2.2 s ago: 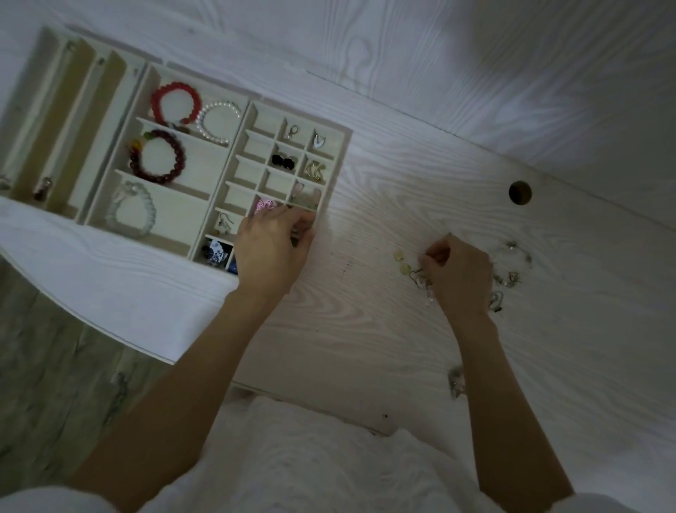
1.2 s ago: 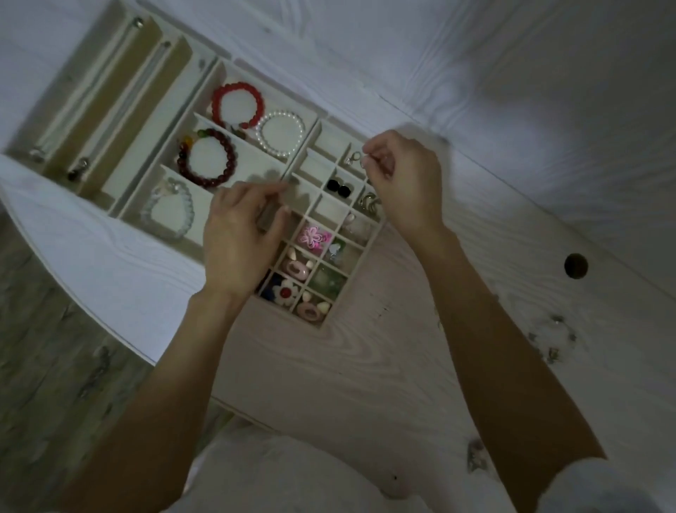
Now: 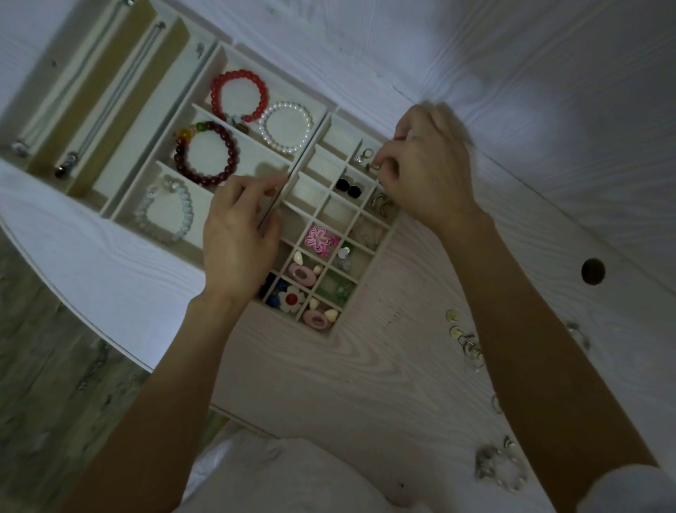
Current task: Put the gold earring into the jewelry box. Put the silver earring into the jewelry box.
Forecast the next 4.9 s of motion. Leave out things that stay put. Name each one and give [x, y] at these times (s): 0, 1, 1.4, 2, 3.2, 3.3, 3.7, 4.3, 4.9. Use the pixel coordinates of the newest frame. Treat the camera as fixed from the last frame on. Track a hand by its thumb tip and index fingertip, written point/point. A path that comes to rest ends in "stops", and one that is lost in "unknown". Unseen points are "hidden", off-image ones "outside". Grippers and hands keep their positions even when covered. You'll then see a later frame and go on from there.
left hand: [269, 213]/[279, 175] [270, 212]/[280, 176] [270, 212]/[280, 176] [269, 212]/[281, 175] [271, 210]/[280, 175] [271, 210]/[280, 175] [272, 209]/[281, 175] [357, 260]/[348, 230] [357, 283]/[360, 272]
right hand: [388, 153]/[382, 161] [381, 155]/[376, 151] [381, 157]/[374, 156] [381, 152]/[376, 155] [409, 161]/[390, 155] [406, 163]/[382, 155] [398, 163]/[376, 155] [454, 239]/[447, 227] [446, 313]/[449, 316]

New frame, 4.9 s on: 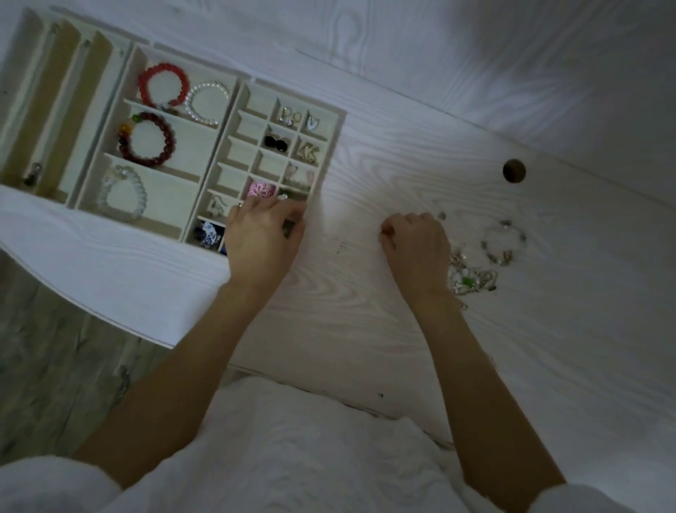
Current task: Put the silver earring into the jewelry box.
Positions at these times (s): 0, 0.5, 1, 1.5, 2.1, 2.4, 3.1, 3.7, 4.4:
silver earring with dark round stud: [387, 231] [369, 217] [297, 100] [317, 129] [310, 130] stops
silver earring with dark round stud: [398, 249] [398, 249] [398, 249] [398, 249] [398, 249] [398, 249] [398, 249] [395, 253] [332, 123]
left hand: [297, 221]/[298, 212] [302, 221]/[301, 211] [210, 173]/[207, 159] [212, 180]/[210, 158] [210, 173]/[211, 157] [210, 172]/[211, 157] [301, 218]/[298, 199] [302, 218]/[300, 202] [281, 192]/[282, 184]
right hand: [388, 236]/[390, 237] [378, 212]/[374, 214] [302, 90]/[293, 93] [330, 112]/[324, 109] [311, 118]/[316, 118] [307, 119]/[311, 113] [417, 255]/[418, 242] [400, 250]/[407, 248] [329, 125]/[329, 116]

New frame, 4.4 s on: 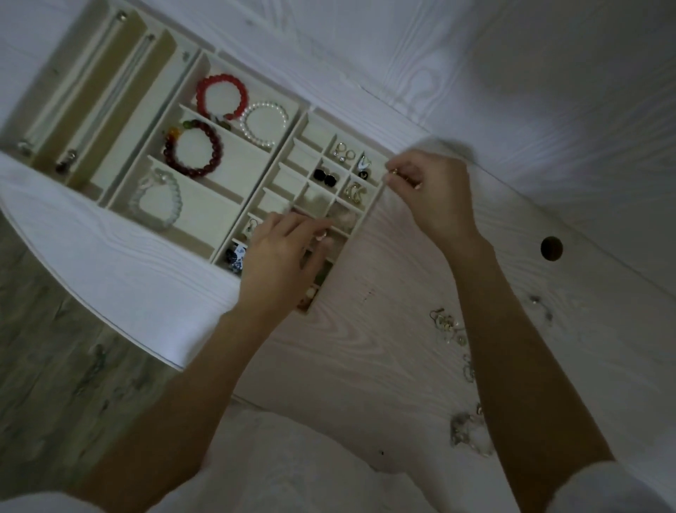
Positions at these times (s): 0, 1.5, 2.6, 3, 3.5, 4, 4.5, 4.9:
silver earring with dark round stud: [389, 172] [362, 161] [375, 170] [372, 169] [370, 176] [372, 180] [369, 175] [365, 175]
left hand: [325, 233]/[325, 222] [260, 203]/[257, 184] [247, 208]/[258, 185] [246, 208]/[257, 184] [245, 209]/[256, 185] [245, 206]/[257, 184] stops
right hand: [386, 174]/[386, 164] [370, 152]/[372, 156] [388, 161]/[377, 164] [391, 157]/[379, 154] [385, 159]/[373, 161] [393, 155]/[378, 154] [366, 160]/[368, 160] [366, 163]/[365, 163]

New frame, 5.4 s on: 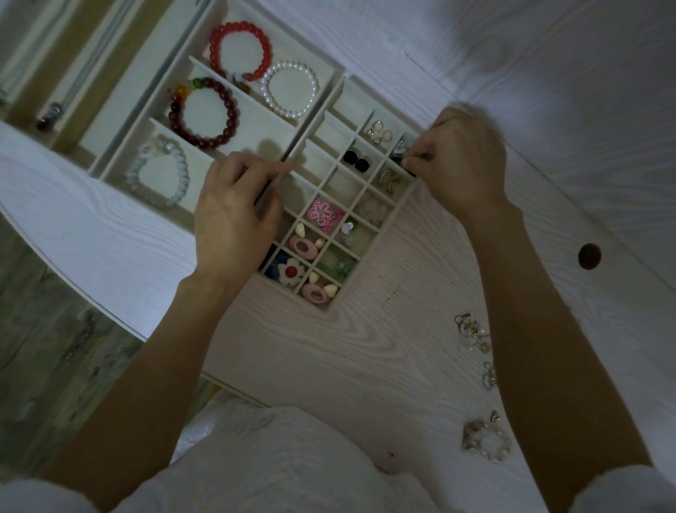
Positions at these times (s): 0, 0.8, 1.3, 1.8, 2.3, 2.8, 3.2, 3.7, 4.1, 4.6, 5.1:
silver earring with dark round stud: [406, 162] [407, 167] [420, 177] stops
small silver earring: hidden hidden hidden [449, 318] [449, 318] [447, 314] [467, 233] [413, 143] [416, 145] [414, 153] [421, 155]
left hand: [266, 186]/[280, 163] [266, 189]/[278, 163] [351, 236]/[351, 220] [351, 256]/[361, 232] [354, 252]/[364, 226] [352, 254]/[365, 232] [359, 255]/[372, 239] [364, 255]/[372, 237] [363, 254]/[371, 238] [365, 255]/[372, 240] [364, 257]/[374, 242]
right hand: [408, 150]/[414, 148] [421, 150]/[422, 154] [478, 204]/[469, 195] [471, 338]/[479, 322] [501, 342]/[502, 325] [461, 325]/[463, 322] [482, 249]/[477, 239] [422, 142]/[421, 138] [427, 138]/[421, 135] [428, 155]/[436, 149] [451, 141]/[450, 150]

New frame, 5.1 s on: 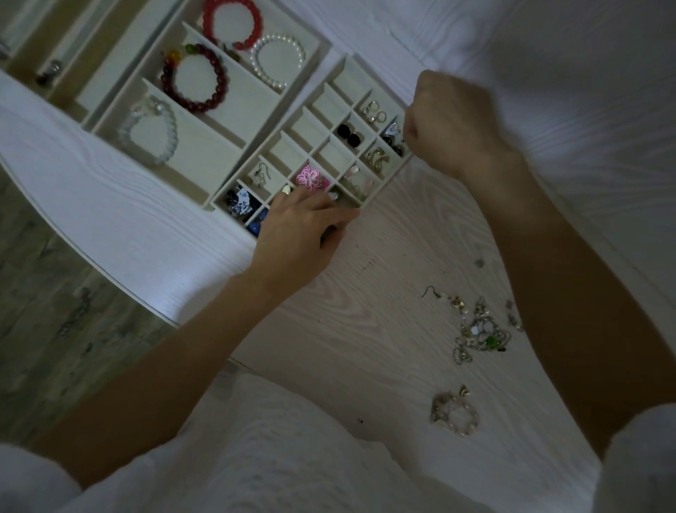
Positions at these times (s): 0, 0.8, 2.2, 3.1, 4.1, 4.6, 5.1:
right hand: [430, 117]/[429, 126] [434, 123]/[420, 104] [433, 141]/[414, 139] [423, 100]/[419, 100] [442, 145]/[416, 136] [416, 173]/[417, 148] [401, 182]/[405, 146]

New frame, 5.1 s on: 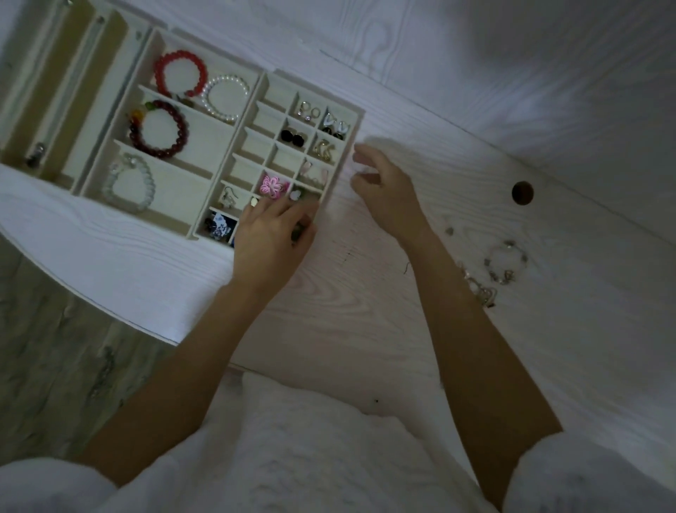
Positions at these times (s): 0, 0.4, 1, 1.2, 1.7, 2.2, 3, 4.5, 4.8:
silver hook earring: [408, 267] [408, 267] [415, 268] [407, 252] [294, 155] [246, 140] [264, 152] hidden hidden
left hand: [310, 224]/[311, 206] [289, 271]/[287, 247] [285, 271]/[290, 254] [284, 275]/[293, 257] [214, 230]/[212, 205] [203, 218]/[202, 199] [200, 216]/[201, 199] [293, 253]/[300, 229] [293, 253]/[300, 230]
right hand: [357, 176]/[354, 145] [443, 289]/[441, 264] [436, 274]/[439, 278] [419, 257]/[420, 260] [296, 160]/[288, 154] [232, 138]/[229, 130] [246, 140]/[250, 139] [448, 302]/[452, 293] [421, 302]/[424, 298]

